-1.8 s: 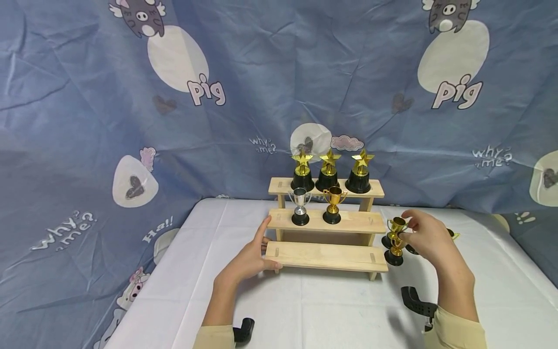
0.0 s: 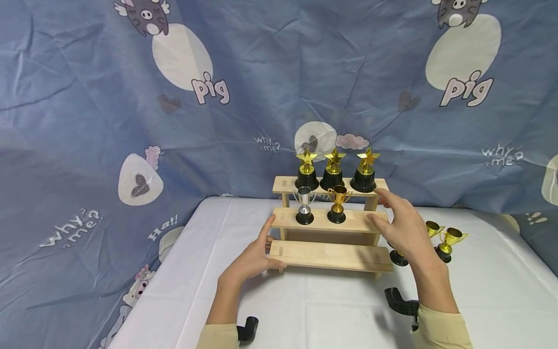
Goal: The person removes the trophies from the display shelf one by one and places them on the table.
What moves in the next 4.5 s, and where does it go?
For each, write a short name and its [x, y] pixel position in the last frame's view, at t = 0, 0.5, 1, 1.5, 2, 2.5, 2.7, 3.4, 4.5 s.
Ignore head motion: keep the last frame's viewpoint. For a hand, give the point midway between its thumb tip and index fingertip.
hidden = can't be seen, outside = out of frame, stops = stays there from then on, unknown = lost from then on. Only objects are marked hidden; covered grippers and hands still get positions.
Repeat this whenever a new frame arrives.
bronze cup trophy with black base: [337, 205] [337, 205] [337, 205] [337, 205] [337, 205] [339, 207] [339, 208] [341, 210] [364, 211]
right hand: [367, 203] [357, 201] [349, 200] [340, 199] [336, 198] [336, 199] [333, 201] [337, 200] [360, 200]

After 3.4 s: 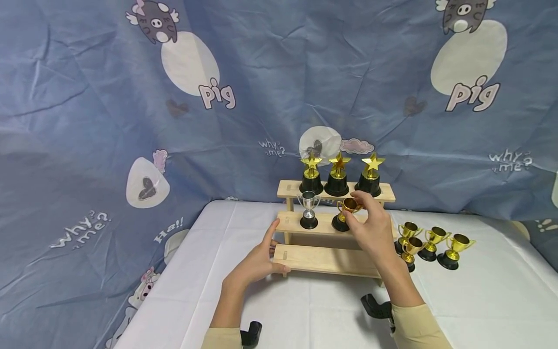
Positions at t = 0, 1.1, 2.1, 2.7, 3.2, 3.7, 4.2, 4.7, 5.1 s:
bronze cup trophy with black base: [345, 214] [369, 216] [403, 219] [423, 222] [431, 226] [449, 230] [453, 236] [441, 246] [437, 251]
right hand: [341, 204] [365, 205] [401, 206] [421, 209] [430, 212] [446, 215] [446, 220] [436, 235] [433, 241]

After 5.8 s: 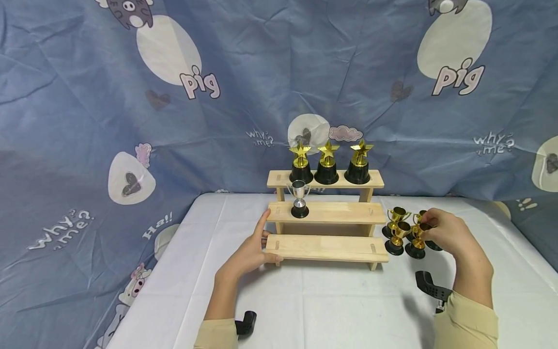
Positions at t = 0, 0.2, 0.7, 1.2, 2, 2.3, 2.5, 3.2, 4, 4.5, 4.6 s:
right hand: [416, 230] [415, 231] [416, 231] [415, 225] [396, 209] [381, 208] [373, 207] [346, 206] [317, 206] [311, 203] [310, 202]

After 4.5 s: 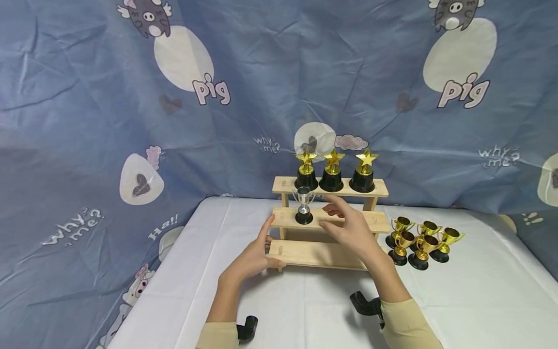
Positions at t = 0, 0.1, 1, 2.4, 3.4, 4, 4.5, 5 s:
silver cup trophy with black base: [303, 206] [303, 206] [303, 206] [303, 207] [321, 211] [340, 210] [357, 209] [378, 211]
right hand: [315, 209] [315, 207] [312, 203] [297, 199] [316, 201] [337, 200] [354, 199] [374, 198]

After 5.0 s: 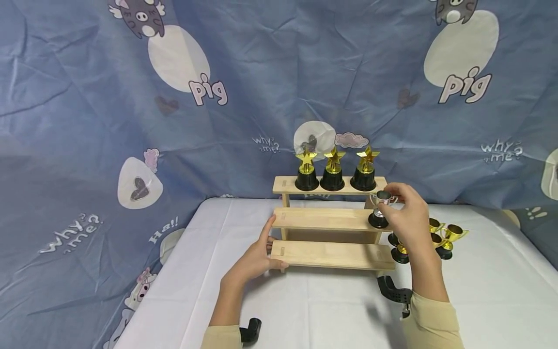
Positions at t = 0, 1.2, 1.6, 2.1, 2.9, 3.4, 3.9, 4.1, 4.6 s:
silver cup trophy with black base: [380, 209] [433, 212] [446, 215] [458, 222] [470, 225] [467, 234] [459, 245] [455, 249] [450, 253]
right hand: [376, 197] [431, 197] [446, 201] [459, 209] [471, 210] [466, 218] [457, 233] [454, 237] [448, 241]

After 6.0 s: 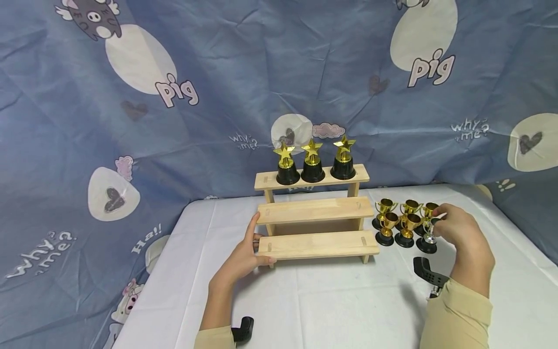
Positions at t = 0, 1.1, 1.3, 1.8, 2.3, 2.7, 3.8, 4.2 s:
right hand: [432, 225] [406, 200] [395, 196] [374, 183] [361, 168] [348, 162] [336, 161] [337, 163]

